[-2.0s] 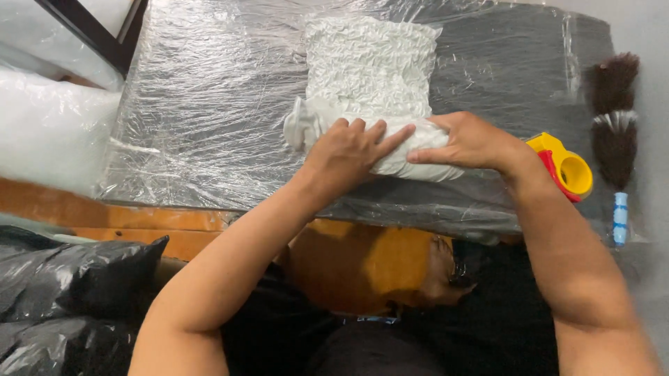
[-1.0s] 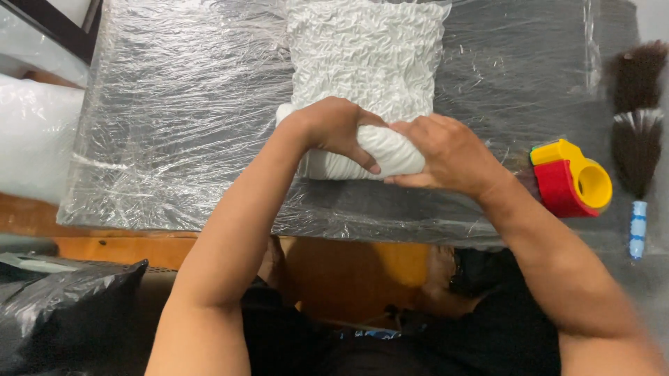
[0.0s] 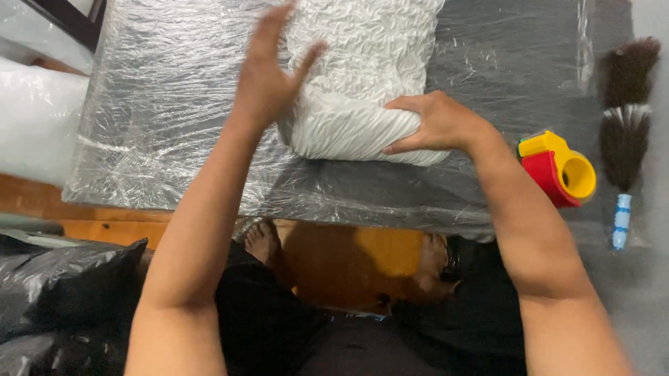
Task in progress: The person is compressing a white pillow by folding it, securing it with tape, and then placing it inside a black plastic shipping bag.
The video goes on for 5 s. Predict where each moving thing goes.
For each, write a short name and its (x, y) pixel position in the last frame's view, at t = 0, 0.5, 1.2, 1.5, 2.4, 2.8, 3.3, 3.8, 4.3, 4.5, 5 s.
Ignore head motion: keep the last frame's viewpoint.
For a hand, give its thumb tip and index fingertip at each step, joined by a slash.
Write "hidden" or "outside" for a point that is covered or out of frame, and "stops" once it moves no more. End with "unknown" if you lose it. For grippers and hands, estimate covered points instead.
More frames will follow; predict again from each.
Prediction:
white plastic-wrapped pillow: (362, 92) (363, 84) (401, 170) (399, 160) (413, 144) (411, 128) (417, 115) (415, 104) (417, 100) (418, 99) (419, 105)
left hand: (326, 47)/(295, 3) (330, 31)/(295, 23) (321, 136)/(308, 99) (383, 248)/(430, 187) (389, 196)/(411, 126) (397, 143)/(403, 104) (446, 91)/(425, 47) (426, 53)/(406, 53) (416, 25)/(401, 44) (416, 25)/(402, 42) (422, 36)/(407, 54)
right hand: (392, 157)/(389, 109) (394, 164)/(387, 116) (439, 243)/(421, 196) (445, 219)/(422, 185) (413, 210)/(435, 122) (437, 165)/(432, 100) (448, 122)/(443, 80) (427, 28)/(430, 47) (427, 32)/(435, 46) (423, 32)/(433, 40) (418, 38)/(429, 47)

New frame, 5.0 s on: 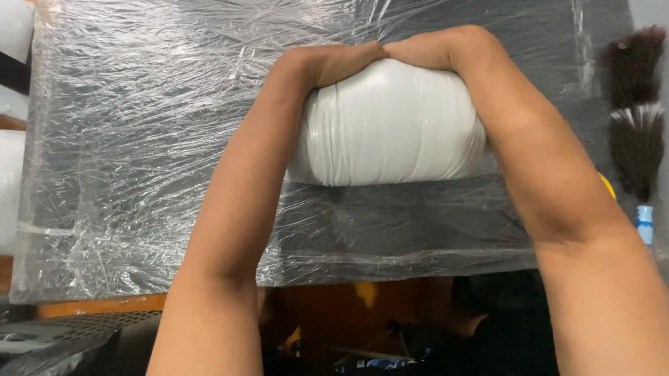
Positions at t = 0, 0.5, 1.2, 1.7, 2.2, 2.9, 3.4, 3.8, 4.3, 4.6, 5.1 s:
white plastic-wrapped pillow: (389, 123) (386, 164) (393, 213) (400, 222) (406, 215) (410, 201) (411, 206) (410, 212) (423, 215) stops
red and yellow tape dispenser: (605, 185) (605, 185) (605, 185) (605, 185) (605, 185) (605, 185) (605, 185) (605, 185) (605, 185) (570, 147) outside
left hand: (377, 51)/(368, 67) (412, 204)/(364, 90) (381, 282)/(375, 165) (377, 281)/(393, 189) (380, 257)/(398, 186) (390, 254)/(434, 191) (395, 227)/(438, 191) (396, 237)/(436, 210) (401, 237)/(439, 231) (405, 244)/(442, 233) (395, 233)/(443, 227)
right hand: (376, 52)/(392, 54) (397, 133)/(409, 124) (396, 246)/(409, 202) (403, 261)/(415, 153) (419, 263)/(429, 194) (435, 246)/(443, 199) (430, 249)/(453, 195) (423, 265)/(456, 206) (652, 292)/(660, 231) (539, 184)/(571, 161) outside

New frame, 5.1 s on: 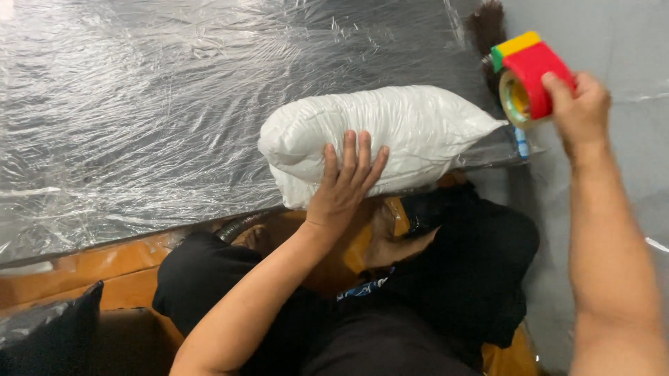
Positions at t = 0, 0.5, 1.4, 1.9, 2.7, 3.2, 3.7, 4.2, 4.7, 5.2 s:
white plastic-wrapped pillow: (371, 142) (362, 144) (349, 151) (366, 143) (365, 144) (373, 149) (378, 156) (385, 168) (384, 155) (366, 147)
red and yellow tape dispenser: (529, 79) (510, 83) (409, 127) (407, 165) (390, 248) (386, 250) (388, 257) (386, 260) (375, 270) (390, 273)
left hand: (352, 168)/(385, 144) (359, 170)/(383, 145) (360, 172)/(373, 141) (360, 163)/(362, 129) (356, 159)/(362, 124) (359, 175)/(370, 144) (376, 220)/(372, 169) (379, 213)/(387, 193) (384, 197)/(388, 169) (364, 202)/(369, 143)
right hand: (552, 81)/(554, 82) (572, 38)/(530, 50) (424, 85)/(422, 116) (420, 152)/(413, 154) (398, 262)/(392, 255) (394, 264)/(387, 260) (382, 263)/(384, 280) (376, 260)/(381, 281) (376, 260)/(374, 274) (393, 268)/(394, 280)

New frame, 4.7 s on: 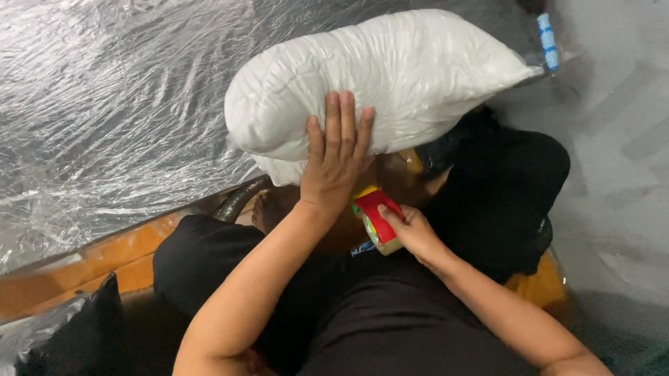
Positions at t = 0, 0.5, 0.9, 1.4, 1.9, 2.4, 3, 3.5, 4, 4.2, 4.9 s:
white plastic-wrapped pillow: (366, 89) (345, 83) (329, 79) (331, 76) (328, 76) (326, 70) (331, 101) (323, 101) (318, 99) stops
red and yellow tape dispenser: (378, 218) (394, 219) (418, 215) (424, 218) (419, 220) (424, 212) (443, 228) (480, 221) (553, 126) (542, 83) (472, 59)
left hand: (374, 139)/(370, 105) (355, 148)/(345, 77) (346, 151)/(335, 66) (414, 119)/(408, 1) (407, 99)/(336, 31) (302, 63)/outside (453, 153)/(479, 21) (413, 119)/(443, 77) (431, 131)/(443, 84) (411, 118)/(443, 83) (419, 123)/(434, 97)
right hand: (379, 208)/(379, 223) (396, 214)/(400, 226) (430, 209)/(428, 219) (437, 218)/(428, 220) (431, 219)/(426, 223) (440, 212)/(432, 219) (460, 229)/(450, 231) (504, 225)/(485, 223) (615, 127)/(567, 139) (617, 55)/(565, 62) (523, 10)/(500, 37)

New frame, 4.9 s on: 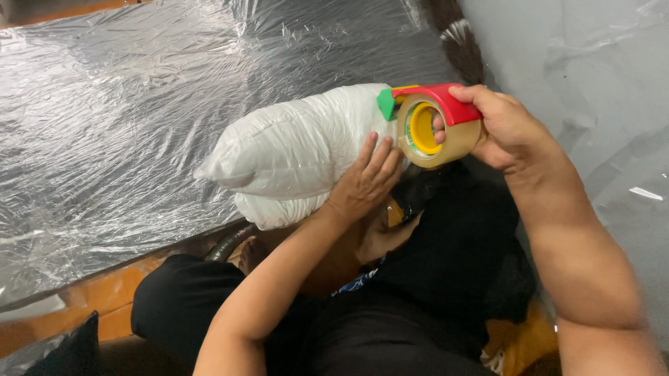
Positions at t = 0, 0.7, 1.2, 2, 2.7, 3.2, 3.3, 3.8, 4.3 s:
white plastic-wrapped pillow: (308, 151) (309, 146) (314, 146) (298, 140) (306, 160) (306, 150) stops
red and yellow tape dispenser: (432, 123) (424, 139) (440, 191) (402, 245) (383, 239) (415, 245) (467, 199) (432, 79) (439, 95)
left hand: (395, 173)/(405, 152) (399, 168)/(375, 117) (399, 169)/(371, 110) (379, 168)/(353, 97) (389, 182)/(384, 140) (389, 183)/(378, 107) (390, 180)/(387, 111) (360, 156)/(388, 119) (363, 164)/(388, 125)
right hand: (464, 89)/(451, 108) (445, 130)/(433, 133) (463, 202)/(445, 194) (419, 259)/(407, 251) (376, 237)/(374, 231) (433, 243)/(424, 238) (476, 204)/(470, 195) (422, 99)/(436, 89) (399, 102)/(406, 69)

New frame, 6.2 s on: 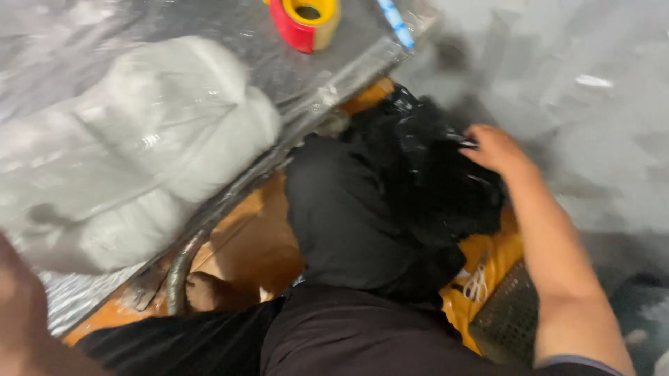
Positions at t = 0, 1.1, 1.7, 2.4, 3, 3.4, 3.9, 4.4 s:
white plastic-wrapped pillow: (131, 157) (131, 157) (131, 157) (131, 157) (131, 157) (131, 157) (121, 151) (135, 108)
black plastic shipping bag: (439, 162) outside outside outside outside outside outside outside
right hand: (466, 153)/(469, 137) (14, 271)/outside outside/(26, 226) outside outside outside (194, 234)/(18, 151) (165, 160)/(7, 72)

